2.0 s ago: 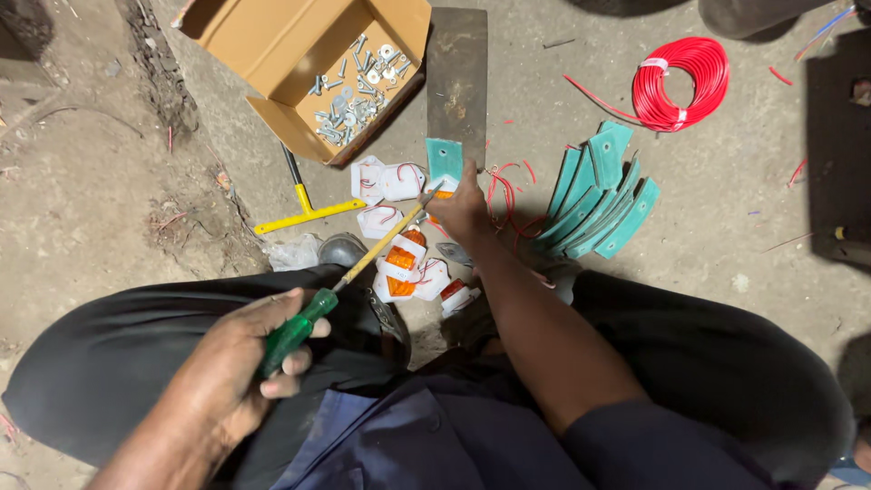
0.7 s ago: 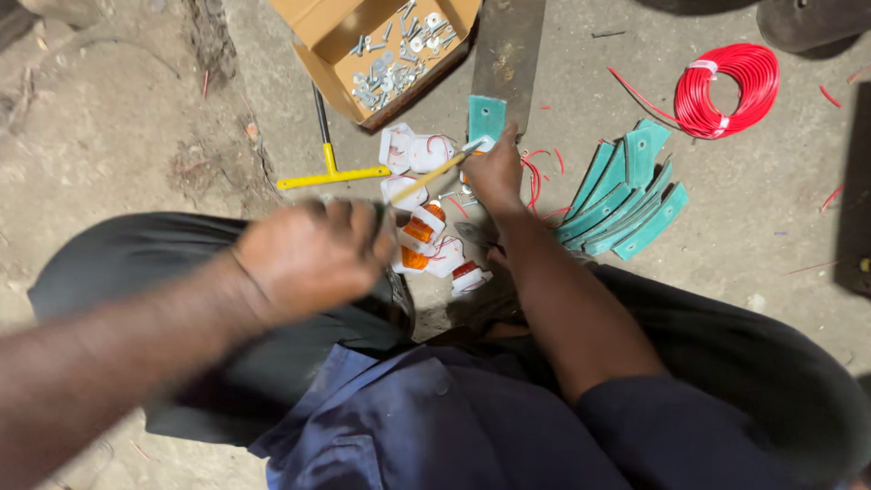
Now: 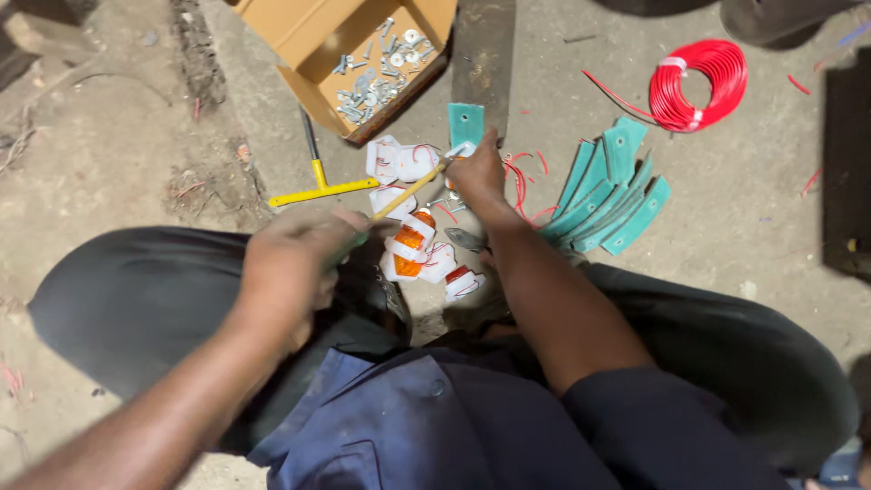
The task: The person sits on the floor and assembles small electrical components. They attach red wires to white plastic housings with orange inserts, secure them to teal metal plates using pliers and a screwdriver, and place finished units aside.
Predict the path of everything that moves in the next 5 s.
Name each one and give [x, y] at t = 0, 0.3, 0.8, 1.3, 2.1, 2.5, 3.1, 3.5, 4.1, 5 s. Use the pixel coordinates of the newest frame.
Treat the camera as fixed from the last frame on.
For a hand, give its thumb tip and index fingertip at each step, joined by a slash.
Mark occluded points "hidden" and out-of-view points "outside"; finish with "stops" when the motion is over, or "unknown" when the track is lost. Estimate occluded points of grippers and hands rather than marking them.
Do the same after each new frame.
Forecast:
green-handled screwdriver with yellow shaft: [382, 212] [383, 200] [376, 196] [378, 196] [381, 203] [379, 192] [381, 200] [384, 204] [394, 179] outside
orange and white lamp on teal plate: [465, 143] [465, 144] [466, 141] [465, 140] [464, 139] [465, 140] [465, 136] [467, 137] [472, 126] [467, 72]
left hand: [345, 246]/[346, 218] [342, 240]/[347, 218] [328, 235]/[339, 203] [343, 236]/[346, 207] [367, 219]/[353, 215] [345, 246]/[356, 218] [347, 244]/[356, 218] [360, 244]/[363, 226] [358, 219]/[357, 205] [437, 98]/[419, 86]
right hand: [443, 161]/[490, 127] [443, 161]/[485, 133] [445, 158]/[488, 128] [445, 159]/[484, 134] [446, 159]/[484, 133] [441, 157]/[481, 134] [447, 157]/[485, 129] [448, 155]/[486, 129] [451, 150]/[492, 115] [475, 92]/[462, 58]

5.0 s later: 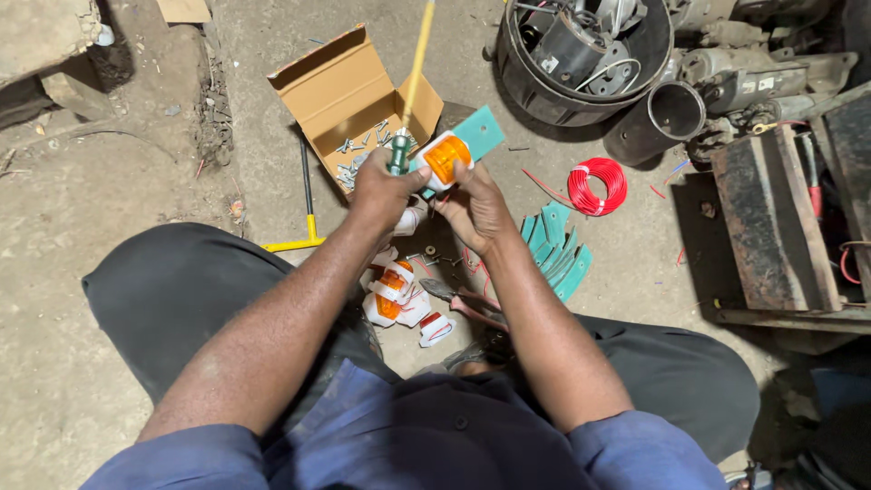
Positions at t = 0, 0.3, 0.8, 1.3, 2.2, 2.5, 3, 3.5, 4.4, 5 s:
green-handled screwdriver with yellow shaft: [411, 93] [391, 87] [362, 73] [478, 112] [408, 146] [376, 227] [391, 263] [383, 262] [379, 258] [370, 243]
orange and white lamp on teal plate: [452, 155] [449, 141] [429, 138] [446, 230] [452, 237] [442, 233] [434, 232] [433, 228] stops
left hand: [428, 171]/[413, 164] [419, 152]/[408, 151] [398, 137]/[378, 131] [441, 197]/[424, 178] [396, 208]/[370, 189] [352, 283]/[340, 256] [373, 305]/[362, 283] [355, 291]/[358, 302] [352, 281]/[347, 262] [337, 276]/[348, 254]
right hand: [461, 164]/[448, 147] [448, 178]/[442, 154] [504, 190]/[501, 183] [438, 236]/[426, 188] [436, 223]/[458, 207] [422, 228]/[452, 213] [414, 229]/[443, 217] [412, 228]/[437, 217] stops

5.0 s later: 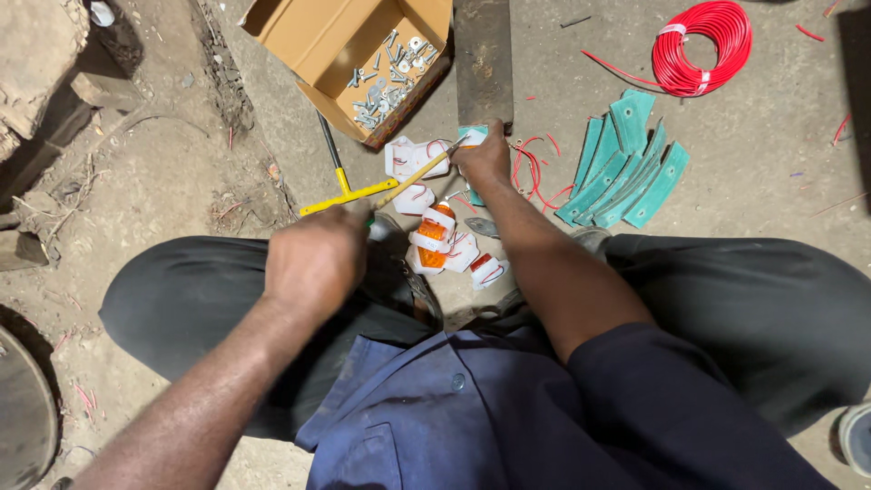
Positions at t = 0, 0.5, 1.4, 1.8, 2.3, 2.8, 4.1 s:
green-handled screwdriver with yellow shaft: [392, 196] [399, 199] [399, 212] [395, 205] [398, 209] [401, 206] [397, 202]
left hand: [363, 240]/[370, 213] [367, 240]/[375, 227] [376, 249]/[371, 224] [372, 249]/[370, 225] [372, 255]/[371, 227] stops

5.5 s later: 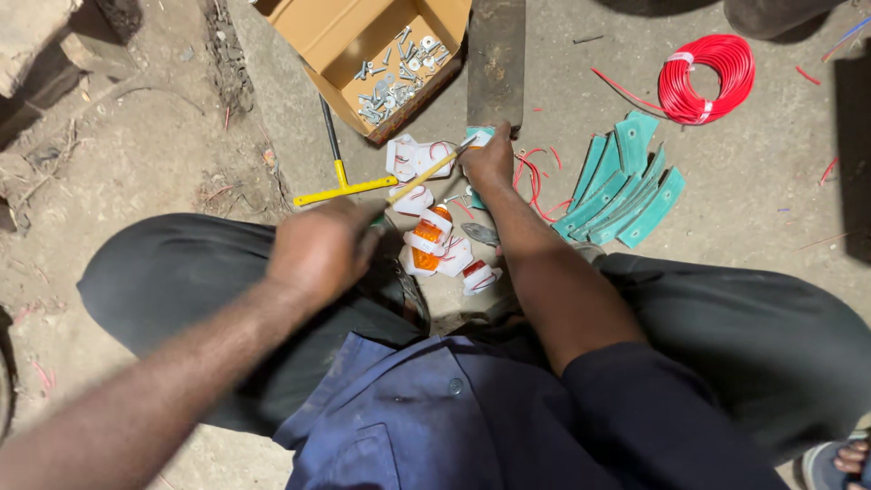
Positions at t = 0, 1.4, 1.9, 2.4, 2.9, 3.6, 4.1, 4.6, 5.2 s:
green-handled screwdriver with yellow shaft: [400, 195] [397, 197] [401, 176] [399, 201] [410, 203] [430, 168] [420, 179] [430, 189] [437, 181]
orange and white lamp on teal plate: [478, 144] [479, 145] [482, 145] [476, 144] [488, 114] [526, 75] [514, 89] [516, 88] [525, 83]
left hand: [367, 227]/[369, 198] [370, 220]/[368, 207] [373, 221]/[368, 201] [370, 220]/[377, 228] [381, 233]/[379, 219] [380, 236]/[391, 190] [382, 231]/[376, 192] [395, 231]/[389, 202] [407, 226]/[404, 195]
right hand: [461, 150]/[495, 124] [457, 145]/[492, 124] [466, 148]/[497, 126] [456, 152]/[480, 126] [467, 123]/[494, 94] [497, 85]/[534, 55] [491, 93]/[525, 64] [493, 98]/[527, 66] [498, 89]/[535, 62]

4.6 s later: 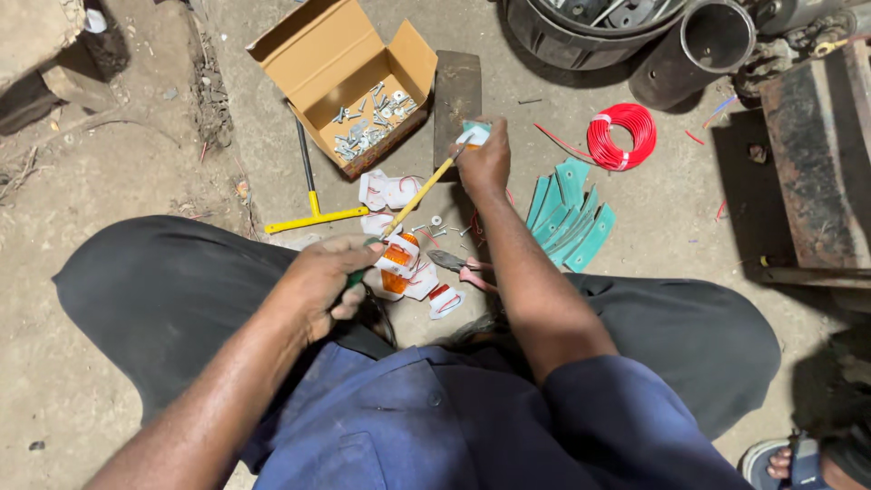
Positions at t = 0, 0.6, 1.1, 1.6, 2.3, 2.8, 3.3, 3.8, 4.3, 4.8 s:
green-handled screwdriver with yellow shaft: [401, 215] [408, 208] [401, 212] [407, 211] [409, 192] [406, 203] [408, 204] [406, 200] [414, 199] [386, 126]
orange and white lamp on teal plate: [474, 139] [477, 139] [486, 139] [493, 128] [489, 146] [486, 145] [487, 151] [484, 150] [485, 148] [504, 174]
left hand: [368, 251]/[363, 227] [379, 247]/[377, 221] [375, 241]/[381, 223] [389, 238]/[384, 225] [362, 245]/[377, 213] [378, 241]/[383, 219] [383, 236]/[384, 214] [379, 235]/[376, 214] [393, 234]/[389, 222] [365, 161]/[351, 143]
right hand: [455, 146]/[482, 122] [459, 139]/[489, 119] [463, 141]/[496, 120] [467, 132]/[502, 112] [467, 145]/[501, 127] [461, 145]/[494, 127] [464, 148]/[497, 131] [460, 149]/[492, 134] [471, 142]/[505, 125] [514, 144]/[538, 145]

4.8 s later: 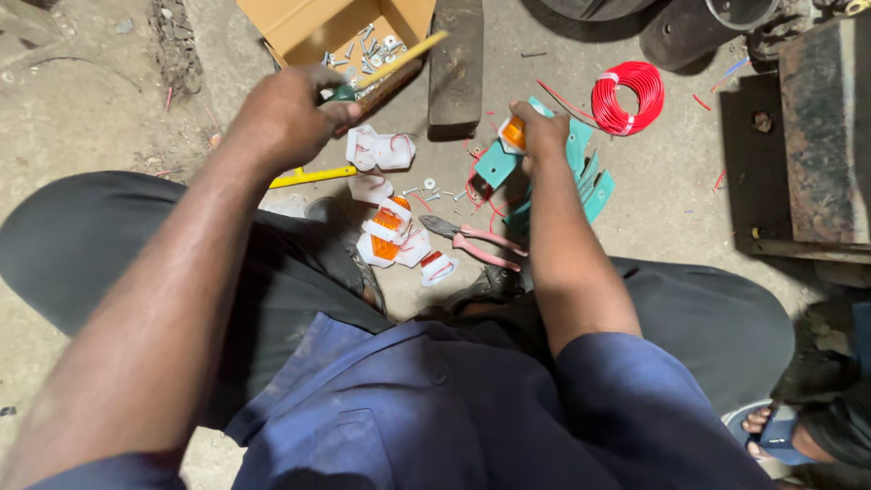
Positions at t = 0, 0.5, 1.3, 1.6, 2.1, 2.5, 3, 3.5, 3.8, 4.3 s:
green-handled screwdriver with yellow shaft: [378, 73] [331, 127] [340, 150] [336, 158] [338, 158] [340, 160] [342, 153] [340, 137] stops
orange and white lamp on teal plate: [513, 135] [549, 116] [540, 93] [530, 92] [535, 41] stops
left hand: [354, 114]/[338, 93] [328, 168]/[315, 156] [314, 183]/[307, 179] [315, 189]/[309, 189] [315, 191]/[307, 189] [318, 190]/[311, 189] [322, 173]/[314, 170] [339, 152]/[331, 149] [345, 144]/[338, 139] [356, 149]/[348, 139]
right hand: [515, 101]/[539, 104] [573, 100]/[555, 103] [579, 116]/[547, 106] [566, 116]/[544, 106] [543, 126]/[534, 122] [528, 137]/[525, 129] [465, 228]/[469, 214] [469, 241]/[472, 217] [467, 249]/[470, 219] [474, 232]/[479, 210]

